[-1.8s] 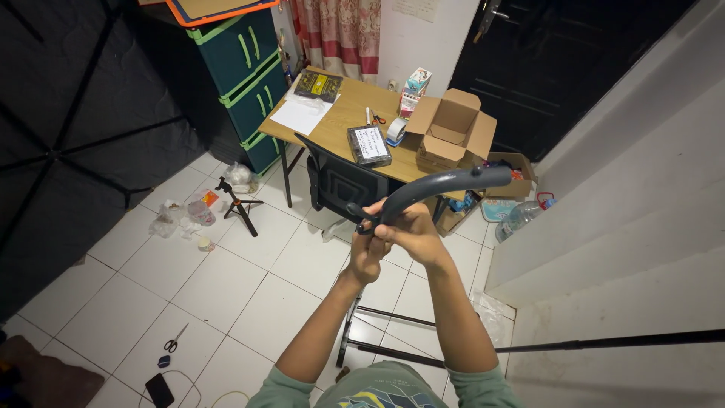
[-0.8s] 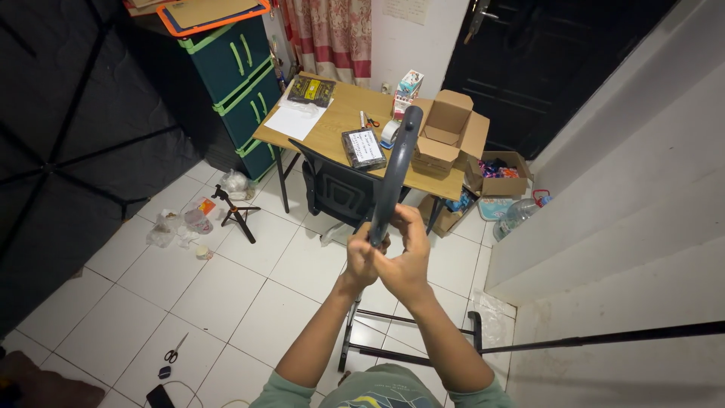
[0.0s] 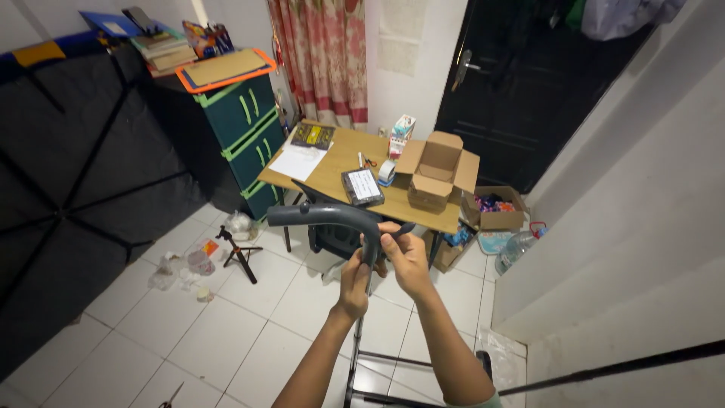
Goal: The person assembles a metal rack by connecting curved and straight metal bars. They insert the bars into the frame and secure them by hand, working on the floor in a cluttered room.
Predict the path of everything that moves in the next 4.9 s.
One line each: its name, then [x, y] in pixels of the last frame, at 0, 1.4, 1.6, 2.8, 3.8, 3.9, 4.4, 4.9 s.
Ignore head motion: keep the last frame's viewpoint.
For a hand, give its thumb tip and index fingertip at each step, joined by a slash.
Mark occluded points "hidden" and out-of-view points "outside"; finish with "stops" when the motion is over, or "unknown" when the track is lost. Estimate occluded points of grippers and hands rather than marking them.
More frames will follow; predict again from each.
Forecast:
curved gray tube connector with hook: [349, 216] [486, 255] [472, 306] [484, 389] [428, 385] [427, 386] [398, 396] [393, 398]
left hand: [364, 264]/[380, 257] [389, 289]/[375, 266] [389, 329]/[378, 319] [493, 389]/[483, 373] [419, 374]/[413, 367] [417, 377]/[411, 369] [389, 385]/[384, 381] [379, 386]/[377, 385]
right hand: [386, 236]/[371, 230] [464, 250]/[456, 267] [480, 296]/[465, 299] outside/[496, 394] [443, 398]/[443, 390] [444, 397]/[444, 389] [440, 403]/[439, 401] outside

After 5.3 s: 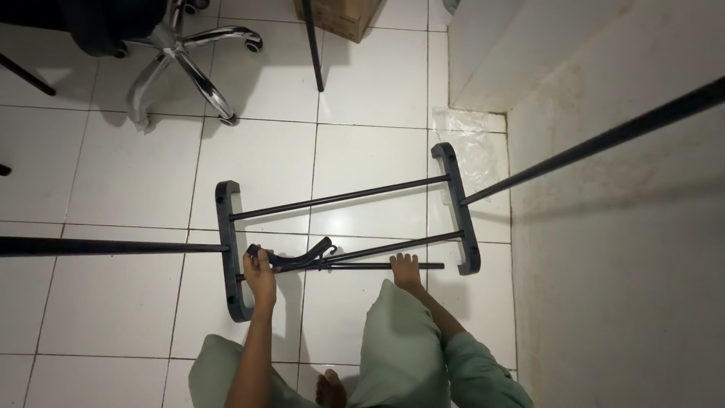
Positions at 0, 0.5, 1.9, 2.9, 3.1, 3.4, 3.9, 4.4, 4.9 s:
curved gray tube connector with hook: [293, 261] [349, 269] [488, 375] [473, 367] [497, 382] [528, 380] [548, 355] [544, 346] outside
short straight black metal bar: [374, 266] [427, 305] outside outside stops
left hand: [262, 248]/[261, 244] [309, 230]/[310, 228] [467, 326]/[464, 311] [453, 319]/[449, 299] [452, 317]/[446, 299] [446, 320]/[435, 294] [424, 316]/[421, 305] [414, 302]/[410, 292] [428, 286]/[430, 275]
right hand: [396, 268]/[391, 256] [436, 317]/[437, 306] [535, 406]/[545, 396] [475, 358]/[476, 350] [441, 371]/[454, 353] [447, 362]/[461, 351] [470, 335]/[488, 330] [476, 333]/[495, 332] [473, 319]/[477, 304]

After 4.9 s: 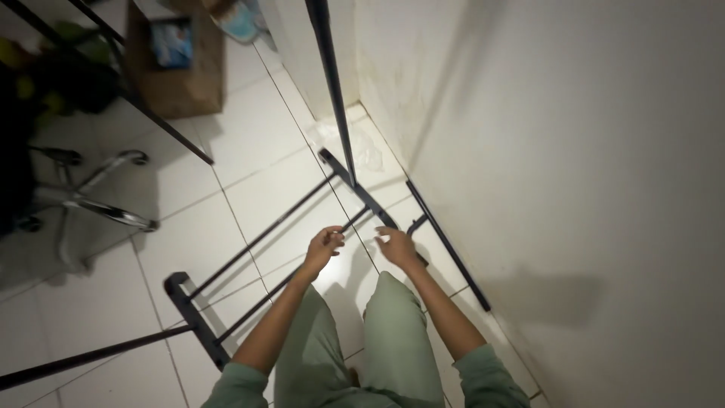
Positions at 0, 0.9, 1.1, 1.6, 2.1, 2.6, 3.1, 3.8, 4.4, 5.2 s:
left hand: [339, 236]/[341, 228] [335, 254]/[342, 237] [321, 240]/[328, 222] unknown
right hand: [374, 237]/[374, 226] [350, 303]/[326, 264] [323, 318]/[285, 246] unknown

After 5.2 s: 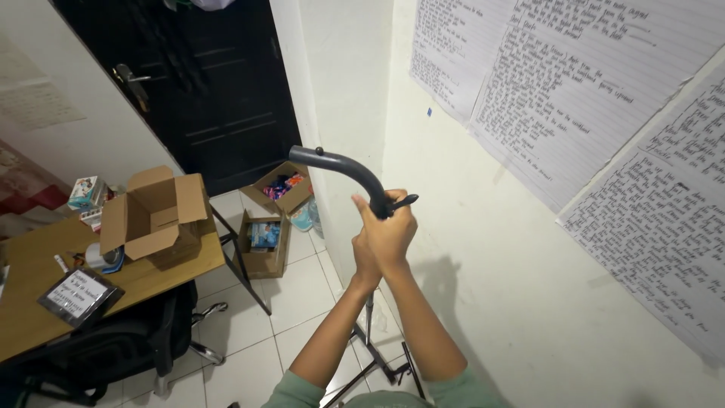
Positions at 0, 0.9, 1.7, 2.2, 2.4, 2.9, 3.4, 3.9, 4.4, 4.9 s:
curved gray tube connector with hook: [359, 172] [378, 203] [402, 171] [370, 166] [371, 164] [355, 191] [367, 200] [391, 188] [395, 189] [396, 183]
left hand: [391, 228]/[385, 221] [391, 231]/[372, 205] [393, 233]/[389, 226] [387, 228]/[386, 224] [392, 230]/[387, 222] [382, 225]/[379, 229] [384, 234]/[380, 221] [381, 232]/[378, 230] [390, 237]/[383, 224] [385, 231]/[381, 234]
right hand: [358, 199]/[379, 203] [362, 189]/[366, 187] [351, 197]/[366, 200] [361, 220]/[369, 208] [358, 199]/[367, 199] [363, 220]/[356, 206] [357, 201]/[366, 191] [347, 216]/[354, 195] [337, 199]/[359, 211] [346, 214]/[355, 213]

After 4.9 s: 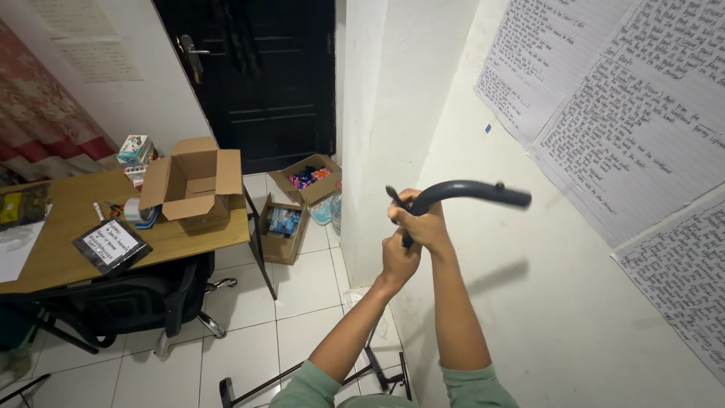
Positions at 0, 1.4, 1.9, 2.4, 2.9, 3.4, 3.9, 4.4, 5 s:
curved gray tube connector with hook: [444, 189] [392, 187] [425, 208] [445, 202] [428, 162] [417, 170] [409, 202] [531, 143] [464, 276]
left hand: [420, 235]/[416, 237] [414, 238]/[407, 231] [411, 237]/[408, 236] [419, 242]/[412, 239] [418, 238]/[415, 236] [414, 242]/[409, 229] [418, 243]/[410, 231] [417, 241]/[408, 253] [423, 282]/[413, 264]
right hand: [391, 211]/[396, 212] [386, 207]/[407, 205] [394, 226]/[387, 201] [399, 185]/[398, 201] [410, 213]/[419, 217] [393, 211]/[403, 210] [392, 222]/[412, 200] [443, 187]/[460, 190] [443, 274]/[457, 282]

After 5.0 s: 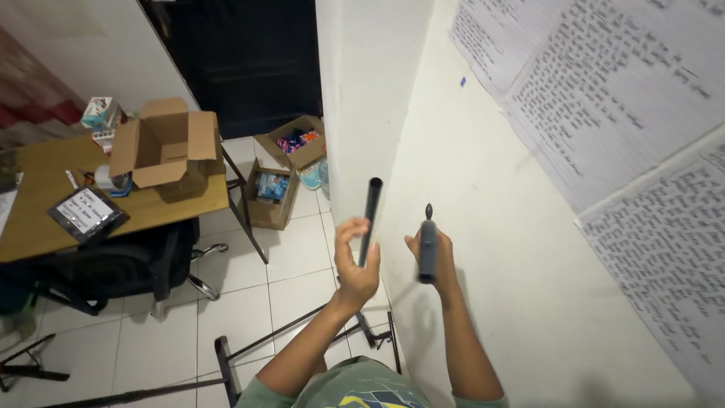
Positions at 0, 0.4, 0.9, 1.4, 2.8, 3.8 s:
curved gray tube connector with hook: [428, 238] [425, 276] [414, 322] [368, 359] [361, 316] [365, 347]
left hand: [377, 244]/[366, 226] [398, 278]/[394, 252] [379, 335]/[384, 329] [342, 377]/[344, 367] [356, 333]/[358, 326] [361, 366]/[361, 355]
right hand: [407, 236]/[420, 244] [405, 272]/[413, 275] [387, 357]/[379, 343] [366, 375]/[366, 369] [371, 345]/[375, 338] [364, 364]/[366, 358]

